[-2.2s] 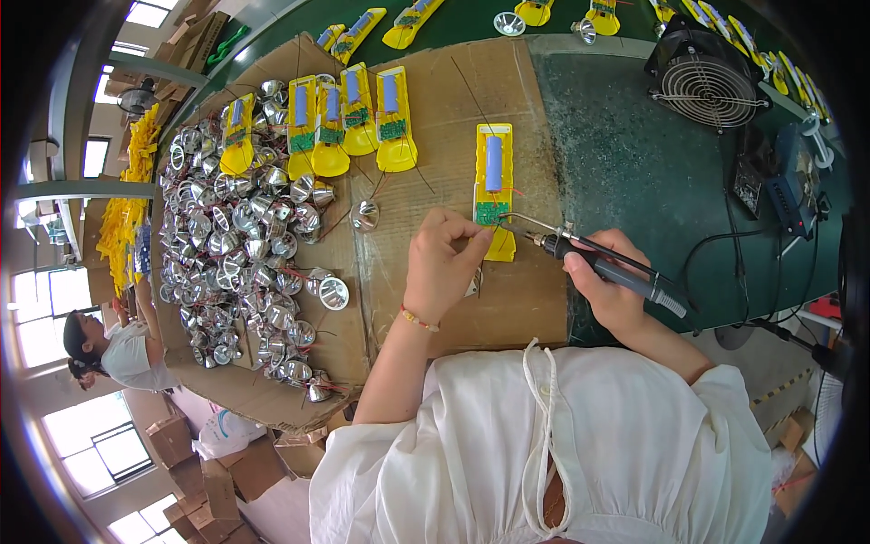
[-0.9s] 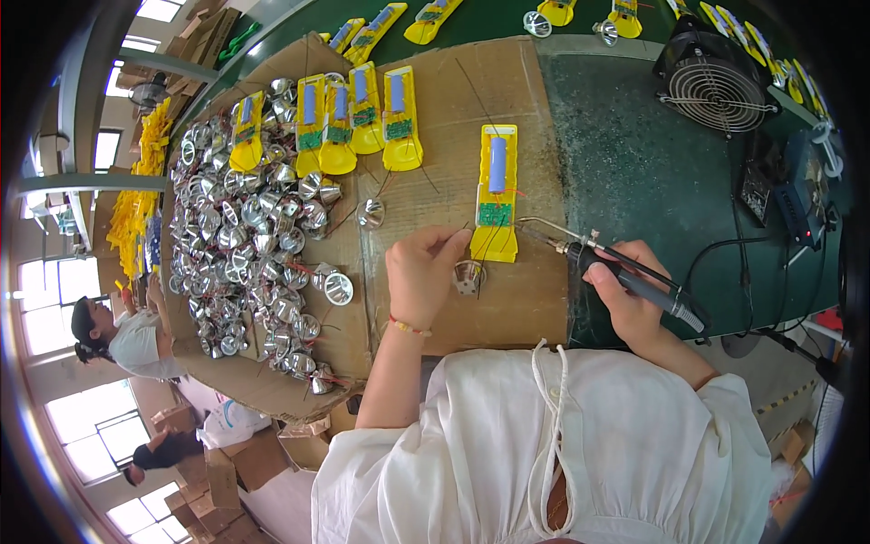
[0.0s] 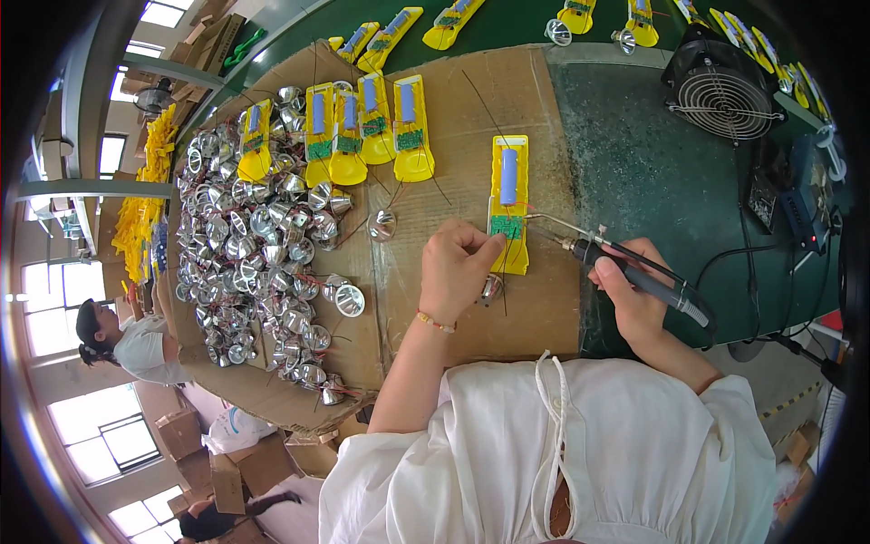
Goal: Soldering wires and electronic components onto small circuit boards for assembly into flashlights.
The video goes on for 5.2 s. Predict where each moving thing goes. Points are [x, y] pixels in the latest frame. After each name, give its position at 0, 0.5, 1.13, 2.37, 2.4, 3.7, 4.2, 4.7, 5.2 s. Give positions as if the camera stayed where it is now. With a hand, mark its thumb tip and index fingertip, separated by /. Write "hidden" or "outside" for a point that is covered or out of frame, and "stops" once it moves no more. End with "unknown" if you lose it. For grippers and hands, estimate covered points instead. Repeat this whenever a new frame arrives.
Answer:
soldering iron with solder feeder: [629, 273] [663, 269] [660, 264] [651, 285] [644, 285] [627, 270] [643, 277] [628, 280] [629, 277]
silver reflector cup with wires: [489, 288] [502, 282] [548, 30] stops
silver reflector cup with wires: [382, 224] [382, 224] hidden [458, 294] [460, 298] hidden hidden hidden hidden
left hand: [499, 237]/[488, 245] [479, 245]/[476, 247] outside [453, 242]/[455, 243] [460, 245]/[462, 246] [493, 248]/[487, 256] [482, 245]/[477, 250] [498, 256]/[492, 257] unknown
right hand: [601, 257]/[607, 250] [639, 253]/[644, 246] [630, 252]/[640, 246] [617, 273]/[626, 261] [610, 273]/[620, 261] [593, 256]/[599, 247] [612, 260]/[615, 252] [594, 268]/[601, 258] [594, 263]/[601, 256]

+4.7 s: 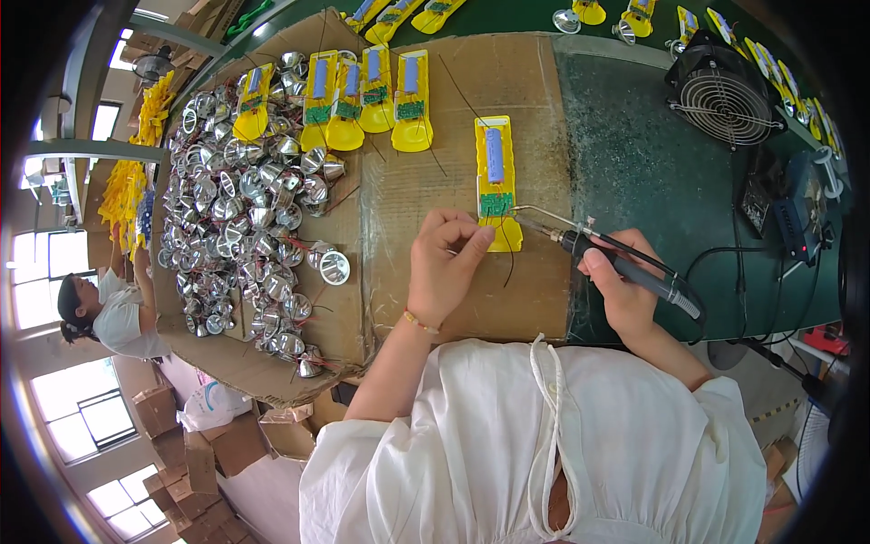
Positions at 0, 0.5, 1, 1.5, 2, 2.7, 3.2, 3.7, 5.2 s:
soldering iron with solder feeder: [621, 267] [622, 264] [642, 257] [667, 238] [664, 230] [676, 248] [630, 285] [627, 273] [623, 270]
yellow flashlight housing with circuit board: [496, 184] [496, 184] [496, 184] [533, 9] [550, 1] stops
yellow flashlight housing with circuit board: [438, 12] [438, 12] [438, 12] [438, 12] [484, 51] [517, 194] stops
silver reflector cup with wires: hidden hidden hidden [541, 49] [553, 18] stops
right hand: [589, 251]/[596, 243] [589, 247]/[595, 241] [613, 236]/[617, 231] [647, 220]/[651, 220] [643, 213]/[647, 214] [657, 229]/[657, 225] [594, 270]/[604, 260] [589, 256]/[596, 251] [585, 249]/[590, 243]

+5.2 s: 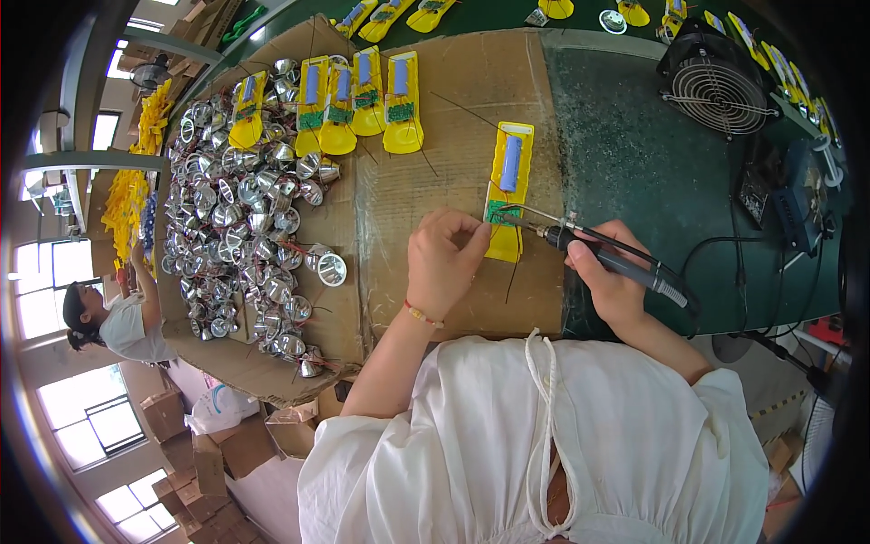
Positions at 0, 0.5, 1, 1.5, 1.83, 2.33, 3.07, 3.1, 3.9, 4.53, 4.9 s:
soldering iron with solder feeder: [614, 264] [629, 262] [617, 263] [614, 264] [618, 264] [614, 264] [646, 258] [646, 258] [677, 259] [664, 255] [670, 250]
yellow flashlight housing with circuit board: [508, 190] [508, 190] [508, 190] [508, 190] [508, 190] [508, 190] [508, 190] [508, 190] [508, 191] outside outside
yellow flashlight housing with circuit board: [431, 12] [431, 12] [431, 12] [431, 12] [431, 12] [431, 12] [431, 12] [431, 12] [431, 12] outside [483, 43]
silver reflector cup with wires: hidden [469, 272] [471, 269] [473, 263] [472, 269] [473, 269] [473, 271] [473, 271] [479, 272] [553, 11] [553, 11]
left hand: [483, 226]/[477, 231] [485, 228]/[478, 230] [484, 228]/[477, 230] [484, 225]/[479, 230] [485, 227]/[480, 230] [485, 226]/[480, 233] [482, 225]/[478, 233] [483, 226]/[478, 233] [472, 227]/[460, 222] outside [482, 66]/[463, 30]
right hand: [575, 244]/[581, 237] [590, 243]/[595, 237] [577, 247]/[583, 242] [575, 247]/[582, 241] [579, 247]/[585, 240] [577, 247]/[581, 240] [615, 238]/[621, 230] [616, 238]/[622, 230] [654, 236]/[657, 230] [639, 235]/[644, 232] [642, 229]/[646, 225]

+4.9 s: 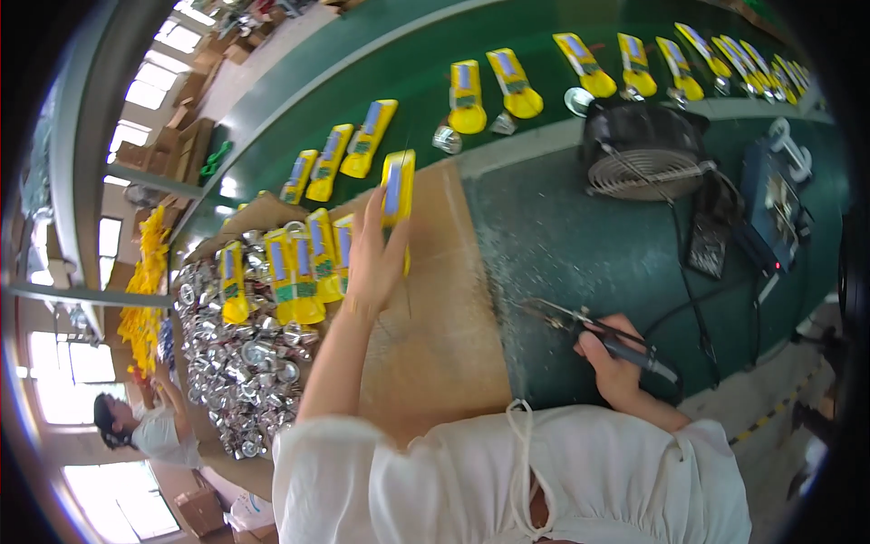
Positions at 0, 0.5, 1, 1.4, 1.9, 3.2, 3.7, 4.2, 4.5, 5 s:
soldering iron with solder feeder: [614, 344] [618, 349] [616, 359] [614, 368] [606, 381] [598, 392] [551, 395] [556, 391] [561, 389] [564, 385]
yellow flashlight housing with circuit board: [397, 204] [440, 343] stops
silver reflector cup with wires: hidden hidden [378, 444] [378, 444] [405, 433] [410, 432] [415, 433] [419, 434] [422, 434] hidden
left hand: [405, 220]/[382, 184] [345, 380]/[295, 370] [348, 407]/[319, 403] [395, 444]/[384, 434] [413, 414]/[413, 406] [410, 378]/[414, 375] [451, 375]/[446, 375] [458, 375]/[452, 377] [455, 374]/[448, 378] [453, 386]/[450, 383]

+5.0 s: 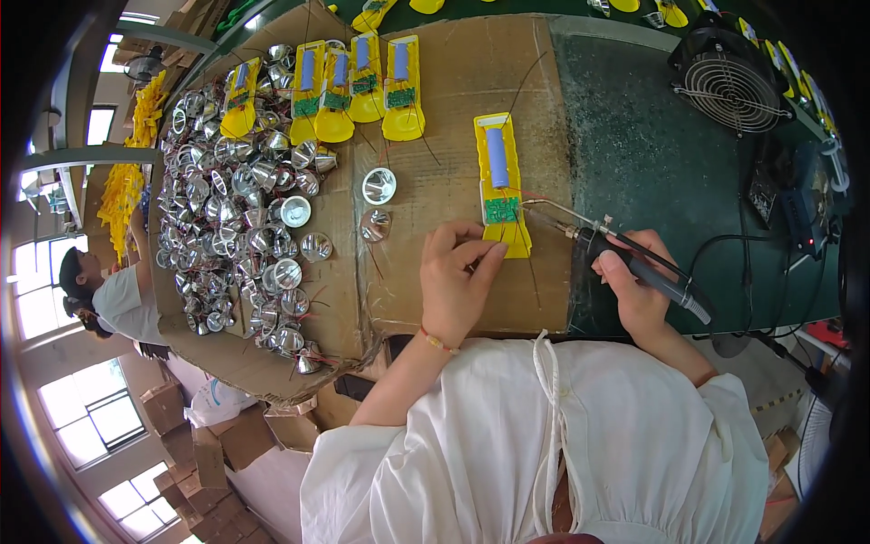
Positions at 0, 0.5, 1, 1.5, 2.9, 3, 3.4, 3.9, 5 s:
soldering iron with solder feeder: [636, 267] [619, 262] [645, 257] [681, 238] [679, 229] [682, 235] [681, 253] [641, 280] [639, 276]
yellow flashlight housing with circuit board: [500, 185] [500, 185] [500, 185] [508, 171] outside hidden hidden hidden hidden
yellow flashlight housing with circuit board: outside outside outside outside [521, 186] stops
left hand: [500, 246]/[496, 242] [495, 233]/[491, 239] [493, 230]/[492, 239] [494, 219]/[489, 223] [507, 187]/[476, 127] [438, 172]/[407, 143] [392, 158]/[385, 161] [503, 229]/[494, 231] [500, 232]/[491, 232]
right hand: [601, 254]/[609, 240] [582, 250]/[590, 239] [611, 239]/[613, 226] [657, 221]/[660, 214] [658, 206]/[658, 201] [661, 209]/[661, 205] [655, 234]/[660, 223] [605, 267]/[615, 252] [604, 260]/[614, 252]

